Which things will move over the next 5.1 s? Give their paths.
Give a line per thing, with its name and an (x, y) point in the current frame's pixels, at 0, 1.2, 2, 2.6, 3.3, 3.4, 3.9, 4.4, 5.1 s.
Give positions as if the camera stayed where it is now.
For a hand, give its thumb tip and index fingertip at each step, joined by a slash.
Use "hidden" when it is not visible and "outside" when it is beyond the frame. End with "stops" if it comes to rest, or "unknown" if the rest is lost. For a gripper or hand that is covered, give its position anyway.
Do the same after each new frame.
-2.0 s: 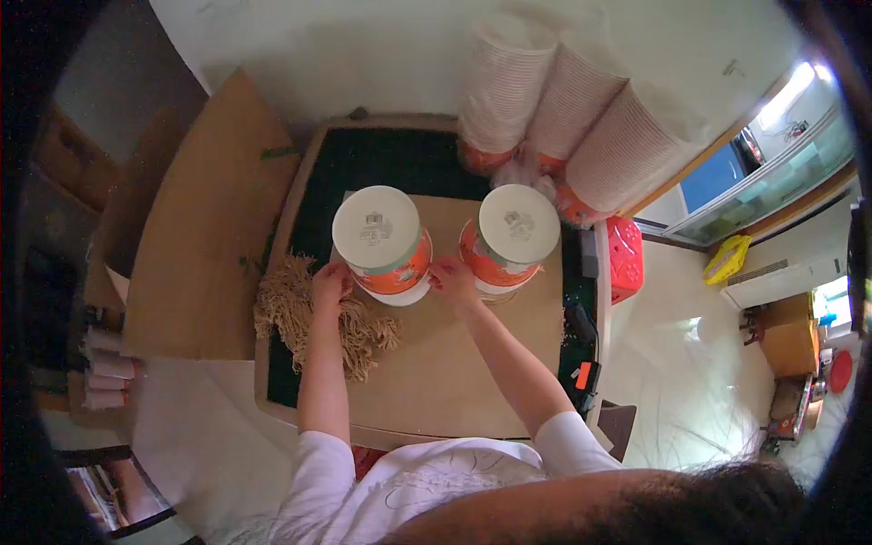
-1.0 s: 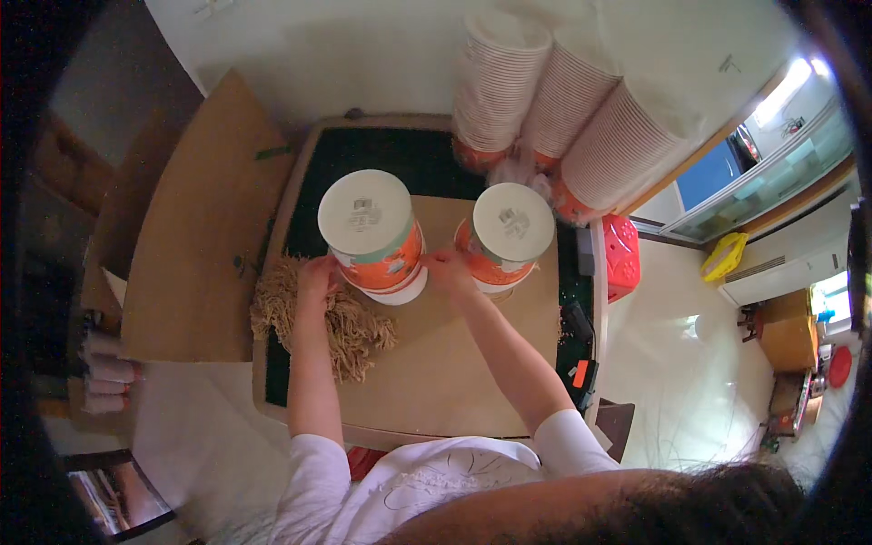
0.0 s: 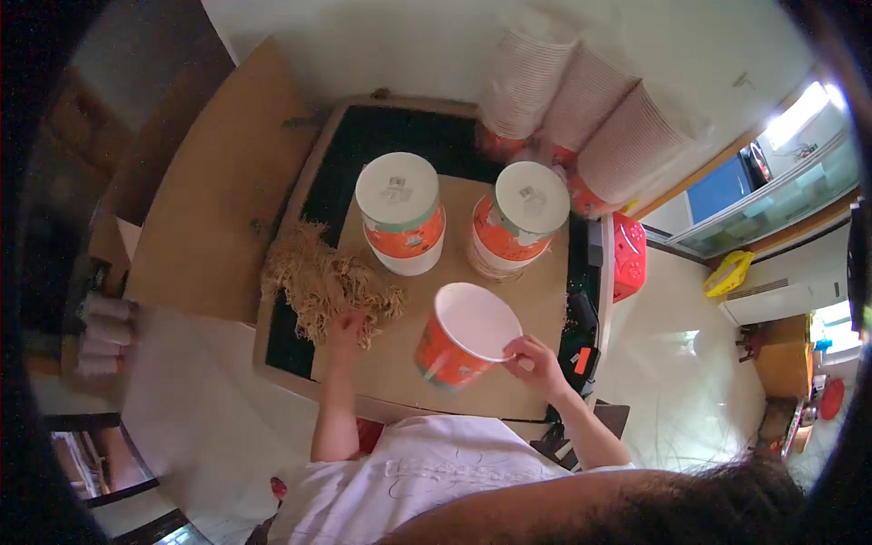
orange and white paper bucket: (465, 335) (489, 340) (489, 340) (489, 340) (489, 340) (489, 340) (489, 340) (489, 340) (498, 344)
piece of tan twine: hidden (414, 375) (485, 384) (496, 362) (485, 358) (483, 357) (485, 355) (483, 357) (465, 327)
left hand: (360, 317)/(362, 318) (456, 411)/(453, 407) (407, 401)/(406, 400) (492, 369)/(498, 353) (485, 357)/(478, 362) (483, 355)/(476, 363) (482, 352)/(480, 363) (478, 356)/(477, 358) (460, 325)/(462, 314)
right hand: (508, 363)/(507, 359) (450, 385)/(440, 390) (579, 342)/(579, 334) (503, 370)/(507, 354) (490, 363)/(492, 359) (488, 362)/(490, 361) (489, 361)/(490, 362) (489, 360)/(490, 360) (474, 324)/(472, 326)

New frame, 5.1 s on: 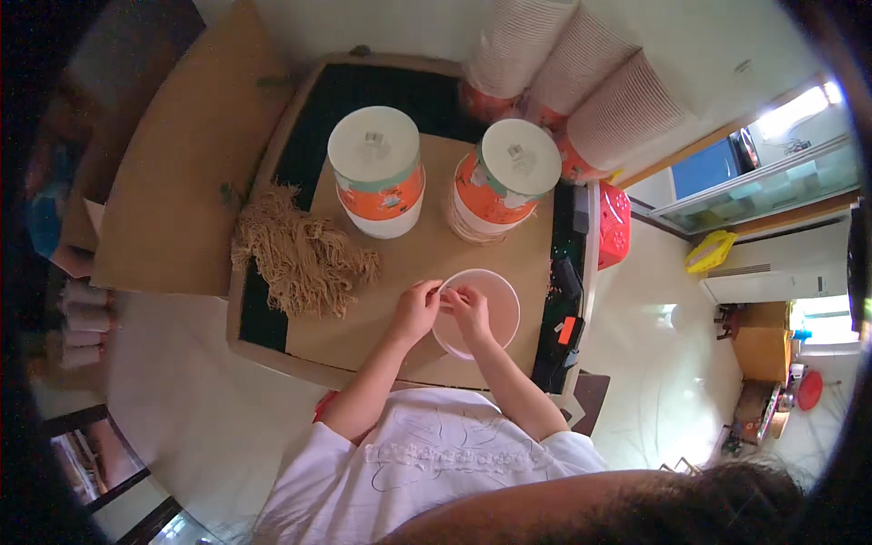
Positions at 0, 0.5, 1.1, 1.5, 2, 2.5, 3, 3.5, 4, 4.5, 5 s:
orange and white paper bucket: (477, 313) (477, 320) (485, 321) (485, 325) (478, 342) (479, 345) (471, 347) stops
piece of tan twine: (441, 296) (441, 304) (448, 305) (435, 319) (449, 300) stops
left hand: (436, 293)/(438, 282) (433, 298)/(440, 287) (440, 302)/(441, 299) (433, 303)/(438, 302) (447, 293)/(446, 295) (444, 312)/(443, 309) (454, 307)/(451, 302) (454, 302)/(453, 301) (449, 298)/(453, 302) stops
right hand: (450, 292)/(448, 294) (450, 298)/(449, 299) (453, 303)/(452, 304) (412, 355)/(409, 336) (453, 301)/(457, 296) (462, 294)/(463, 291) (463, 293)/(462, 292) (464, 297)/(464, 296) (463, 307)/(463, 303) stops

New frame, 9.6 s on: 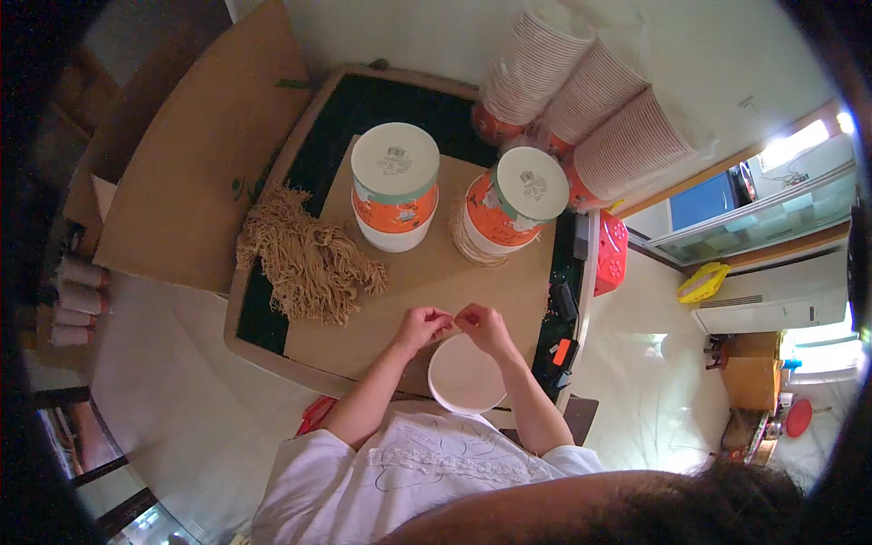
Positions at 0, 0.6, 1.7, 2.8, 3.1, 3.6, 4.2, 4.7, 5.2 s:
orange and white paper bucket: (469, 373) (468, 374) (469, 371) (459, 380) (460, 380) (461, 381) (465, 366) (456, 316) (451, 332)
piece of tan twine: (454, 323) (450, 323) (458, 318) (463, 332) (462, 330) (464, 334) (493, 332) (501, 357) (575, 348)
left hand: (446, 315)/(450, 317) (447, 314)/(448, 316) (452, 308)/(453, 307) (459, 331)/(462, 328) (460, 328)/(461, 326) (458, 332)/(457, 329) (444, 312)/(438, 300) (420, 332)/(415, 316) (414, 341)/(411, 326)
right hand: (461, 321)/(461, 318) (459, 323)/(458, 320) (461, 313)/(460, 317) (469, 331)/(464, 339) (467, 326)/(462, 336) (467, 340)/(466, 344) (486, 331)/(483, 336) (521, 340)/(515, 343) (646, 327)/(643, 326)

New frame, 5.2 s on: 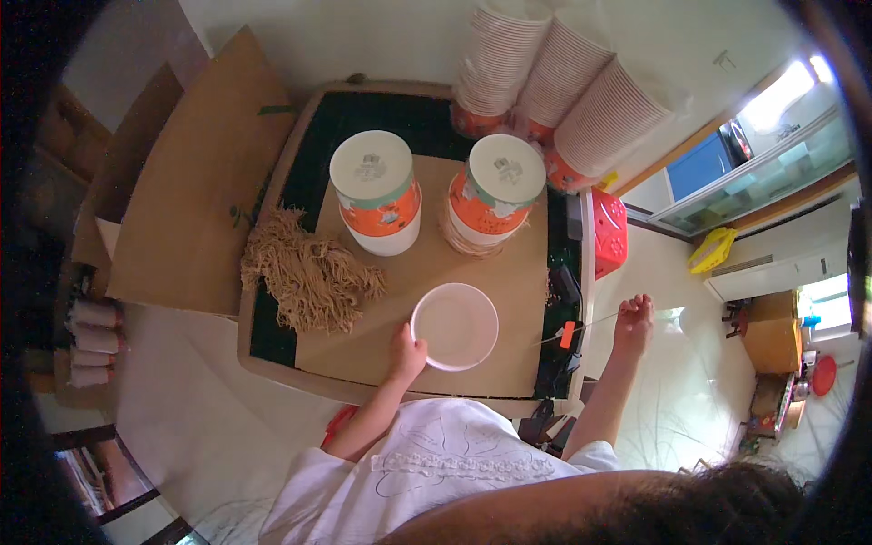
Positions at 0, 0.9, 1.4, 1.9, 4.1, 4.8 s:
orange and white paper bucket: (454, 327) (465, 345) (461, 335) (464, 344) (478, 348) (482, 346)
piece of tan twine: (579, 328) (497, 349) (477, 362) (471, 351) (450, 322) (458, 317)
left hand: (418, 340)/(414, 326) (452, 351)/(453, 348) (455, 361)/(456, 357) (457, 357)/(459, 348) (440, 317)/(446, 311) (445, 313)/(452, 301)
right hand: (649, 299)/(645, 298) (503, 342)/(503, 344) (494, 356)/(494, 355) (491, 354)/(489, 351) (454, 322)/(454, 324) (459, 322)/(460, 322)

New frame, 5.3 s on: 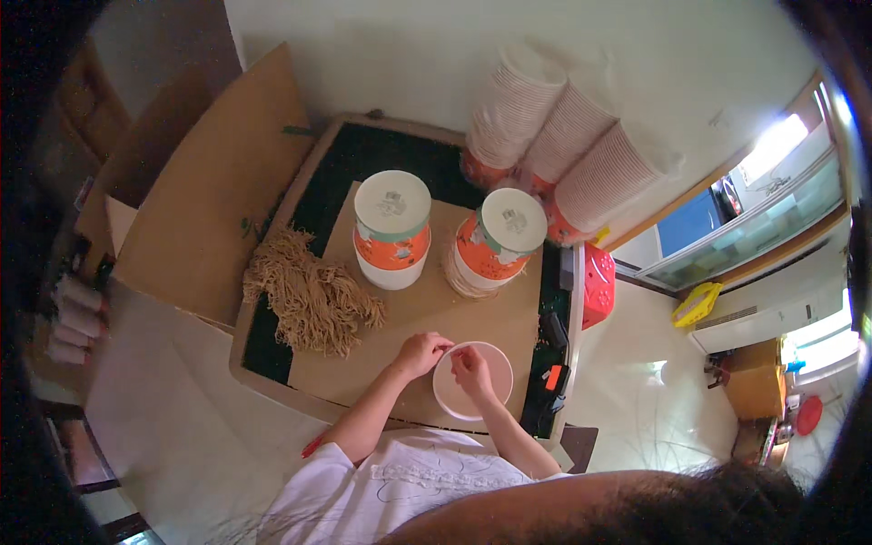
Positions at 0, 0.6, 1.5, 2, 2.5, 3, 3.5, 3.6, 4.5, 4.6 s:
orange and white paper bucket: (473, 381) (474, 381) (480, 383) (470, 392) (465, 395) (458, 401) stops
piece of tan twine: (452, 353) (446, 347) (460, 350) (463, 350) (465, 356) (462, 361) (463, 374) stops
right hand: (455, 356)/(454, 355) (447, 346)/(445, 344) (467, 337)/(468, 334) (464, 349)/(467, 348) (474, 349)/(474, 348) (468, 354)/(468, 354) stops

